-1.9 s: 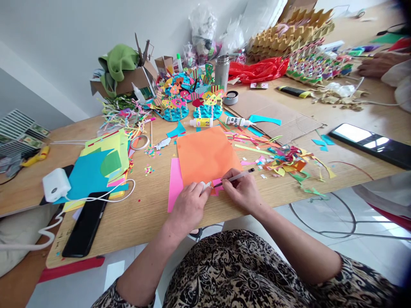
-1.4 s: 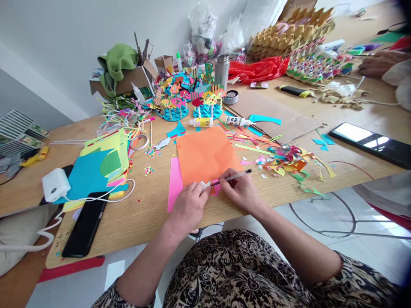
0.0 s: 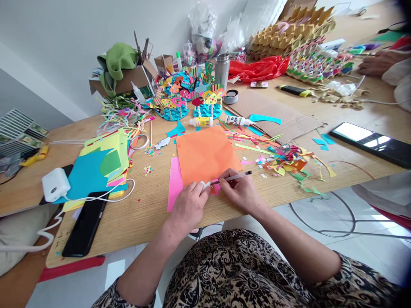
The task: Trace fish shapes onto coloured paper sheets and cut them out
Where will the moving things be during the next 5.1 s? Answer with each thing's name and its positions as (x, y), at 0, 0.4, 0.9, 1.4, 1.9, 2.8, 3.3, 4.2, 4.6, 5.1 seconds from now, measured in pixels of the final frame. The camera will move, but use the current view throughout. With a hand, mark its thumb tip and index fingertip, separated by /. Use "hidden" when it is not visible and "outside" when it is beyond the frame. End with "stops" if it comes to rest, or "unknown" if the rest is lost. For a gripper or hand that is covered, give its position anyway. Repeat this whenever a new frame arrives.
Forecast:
pen: (231, 178) (232, 176) (232, 176) (224, 160) (217, 160) (216, 161) (225, 154) (216, 187) (217, 183) (225, 155)
white paper fish template: (206, 186) (207, 186) (207, 185) (205, 184) (203, 184) (203, 184) (203, 185) (199, 191) (199, 190) (202, 160)
left hand: (204, 195)/(211, 187) (204, 195)/(211, 187) (205, 195)/(210, 188) (201, 197)/(210, 186) (201, 196)/(208, 195) (204, 195)/(208, 193) (203, 197)/(208, 193) (172, 207)/(183, 193) (182, 211)/(192, 205) (182, 212)/(193, 202)
right hand: (221, 181)/(221, 185) (221, 179)/(222, 183) (222, 177)/(221, 182) (217, 161)/(219, 165) (210, 167)/(213, 171) (212, 166)/(214, 171) (213, 156)/(210, 160) (212, 188)/(205, 189) (210, 188)/(204, 187) (213, 164)/(211, 155)

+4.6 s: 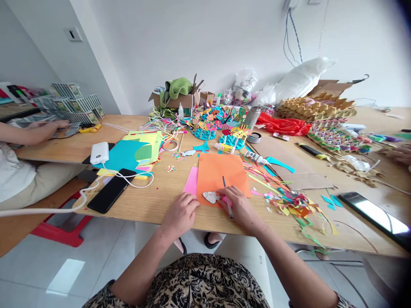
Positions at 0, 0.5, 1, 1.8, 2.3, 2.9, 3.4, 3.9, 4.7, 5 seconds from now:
pen: (228, 197) (242, 174) (234, 165) (227, 162) (226, 159) (223, 152) (214, 141) (223, 151) (241, 170) (242, 188)
white paper fish template: (211, 197) (222, 174) (218, 168) (215, 166) (214, 164) (213, 160) (206, 148) (189, 140) stops
right hand: (221, 198)/(216, 196) (230, 180)/(230, 173) (226, 173)/(225, 168) (223, 170)/(220, 165) (222, 169)/(221, 165) (221, 164)/(220, 160) (214, 152)/(212, 149) (195, 142)/(192, 138) (239, 185)/(234, 179) (239, 200)/(227, 194)

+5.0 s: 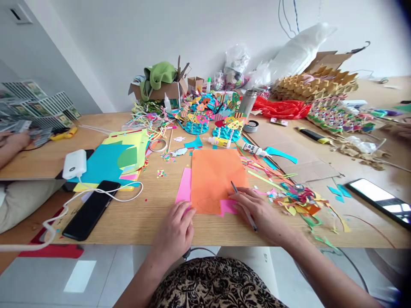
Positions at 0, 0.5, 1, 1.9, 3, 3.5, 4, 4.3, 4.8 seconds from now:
pen: (244, 206) (235, 206) (236, 200) (266, 198) stops
orange paper sheet: (217, 179) (215, 175) (214, 175) (212, 175) (214, 174) (222, 140) (204, 156) (178, 142) (187, 142)
red-handled scissors: hidden hidden hidden hidden hidden (237, 167) (229, 164) (227, 163) (239, 168)
left hand: (187, 221)/(197, 210) (188, 221)/(197, 209) (187, 220)/(195, 207) (194, 171)/(188, 164) (196, 174)/(191, 165) (181, 151)/(195, 163) (180, 161)/(184, 154) (163, 152)/(162, 144) (174, 155)/(172, 146)
right hand: (239, 206)/(226, 200) (235, 204)/(222, 198) (236, 199)/(222, 194) (230, 157)/(239, 163) (234, 160)/(242, 166) (242, 125)/(245, 132) (240, 134)/(231, 147) (227, 163)/(229, 165) (234, 171)/(236, 171)

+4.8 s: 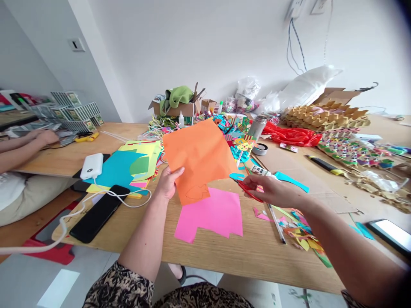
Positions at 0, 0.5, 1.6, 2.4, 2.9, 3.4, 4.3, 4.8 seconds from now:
orange paper sheet: (198, 157) (204, 164) (205, 165) (203, 164) (202, 165) (203, 164) (204, 168) (205, 170)
red-handled scissors: (248, 189) (238, 199) hidden (229, 194) (235, 186) (231, 189) (226, 190) (224, 193)
left hand: (186, 169)/(184, 160) (190, 172)/(189, 163) stops
right hand: (243, 191)/(244, 193) (232, 207)/(239, 206) unknown

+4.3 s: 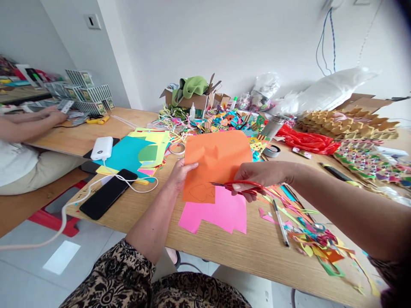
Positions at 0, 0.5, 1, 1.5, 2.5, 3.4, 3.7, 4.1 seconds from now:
red-handled scissors: (238, 187) (235, 189) (235, 189) (234, 189) (227, 189) (223, 188) (222, 187) (219, 188)
left hand: (200, 164)/(200, 157) (202, 165)/(202, 158) (208, 172)/(203, 157) (209, 172)/(203, 158) (211, 174)/(206, 160) stops
right hand: (231, 191)/(240, 200) (226, 197)/(242, 203) (227, 196)/(247, 201) (226, 196)/(245, 201) (218, 195)/(240, 196) (214, 196)/(235, 197) (214, 194)/(235, 196) (211, 194)/(230, 195)

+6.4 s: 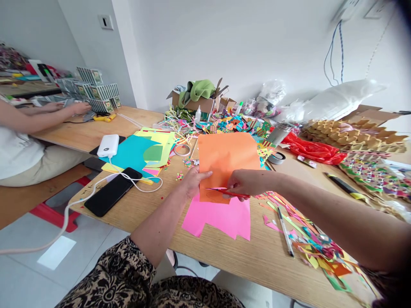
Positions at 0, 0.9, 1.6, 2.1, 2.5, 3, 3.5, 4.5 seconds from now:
orange paper sheet: (227, 162) (226, 158) (202, 146) (196, 147) (201, 149) (189, 146) (195, 148) (182, 138)
red-handled scissors: (230, 192) (232, 193) (233, 215) (216, 209) (217, 206) (232, 201) (235, 178) (227, 151)
small orange paper piece: hidden hidden hidden hidden hidden (210, 172) (214, 177) (215, 154)
left hand: (217, 174)/(217, 167) (214, 173)/(216, 166) (197, 160)/(199, 151) (193, 158)/(193, 150) (197, 160)/(197, 153) (192, 157)/(192, 148) (197, 159)/(197, 150) (190, 154)/(187, 144)
right hand: (222, 199)/(236, 203) (223, 198)/(240, 202) (224, 215)/(232, 226) (210, 206)/(209, 216) (210, 204)/(208, 211) (221, 197)/(224, 205) (222, 173)/(229, 177) (219, 151)/(220, 154)

